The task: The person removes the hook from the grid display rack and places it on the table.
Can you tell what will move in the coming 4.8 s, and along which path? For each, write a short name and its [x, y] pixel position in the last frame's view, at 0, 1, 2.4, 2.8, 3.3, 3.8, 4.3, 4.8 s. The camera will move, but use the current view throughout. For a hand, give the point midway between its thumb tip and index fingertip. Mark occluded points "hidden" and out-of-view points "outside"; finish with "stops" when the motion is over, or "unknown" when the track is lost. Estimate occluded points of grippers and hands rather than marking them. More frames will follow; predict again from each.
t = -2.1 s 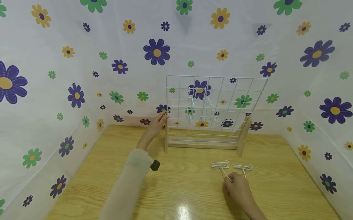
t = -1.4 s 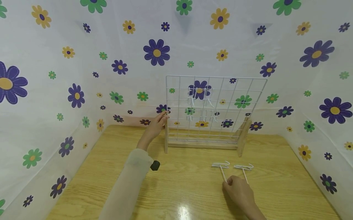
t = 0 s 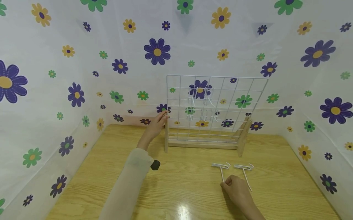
white metal display hook: [208, 98] [208, 98] [208, 98] [209, 99] [207, 96] [209, 92] [210, 90] [214, 92]
right hand: [223, 183] [226, 161] [215, 109] [210, 104] [210, 100] [212, 94] [216, 93] [222, 95]

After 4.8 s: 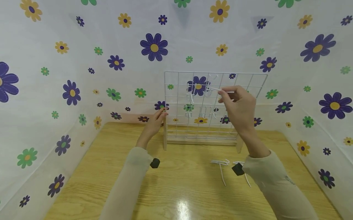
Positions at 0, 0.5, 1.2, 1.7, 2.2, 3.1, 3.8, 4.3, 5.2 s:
white metal display hook: [213, 89] [221, 97] [223, 117] [224, 135] [223, 147] [211, 161] [203, 163] [202, 163] [200, 165]
right hand: [220, 91] [228, 99] [232, 120] [230, 138] [228, 150] [216, 162] [208, 162] [206, 163] [203, 169]

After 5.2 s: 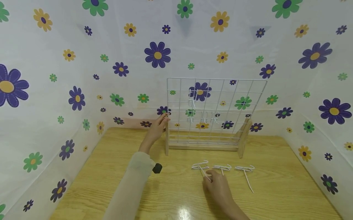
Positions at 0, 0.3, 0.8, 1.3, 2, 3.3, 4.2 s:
right hand: [205, 173] [203, 179] [202, 182] [200, 183] [200, 182] [201, 150] [197, 117]

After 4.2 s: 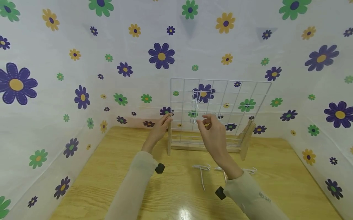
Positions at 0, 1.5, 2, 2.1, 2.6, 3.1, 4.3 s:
white metal display hook: [197, 102] [198, 97] [202, 93] [202, 92] [208, 93] [220, 97] [249, 116]
right hand: [200, 118] [200, 102] [206, 96] [208, 95] [214, 95] [225, 99] [258, 118]

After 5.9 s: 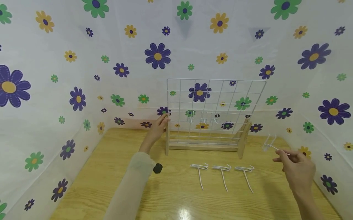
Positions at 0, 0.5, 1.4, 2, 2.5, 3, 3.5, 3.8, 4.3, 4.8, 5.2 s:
white metal display hook: [271, 145] [272, 154] [268, 167] [268, 170] [267, 172] [268, 173] [268, 174] stops
right hand: [276, 149] [276, 159] [272, 169] [273, 171] [275, 176] [274, 181] [275, 187] [274, 188] [274, 188] [273, 185] [269, 172]

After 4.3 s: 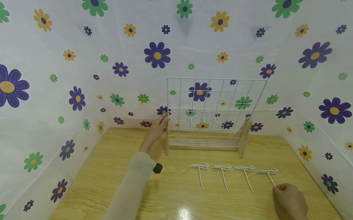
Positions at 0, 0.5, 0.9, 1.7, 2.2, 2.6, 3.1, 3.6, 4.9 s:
right hand: [274, 188] [274, 185] [270, 172] [250, 152] [240, 144] [233, 140] [226, 133] [219, 127] [216, 119]

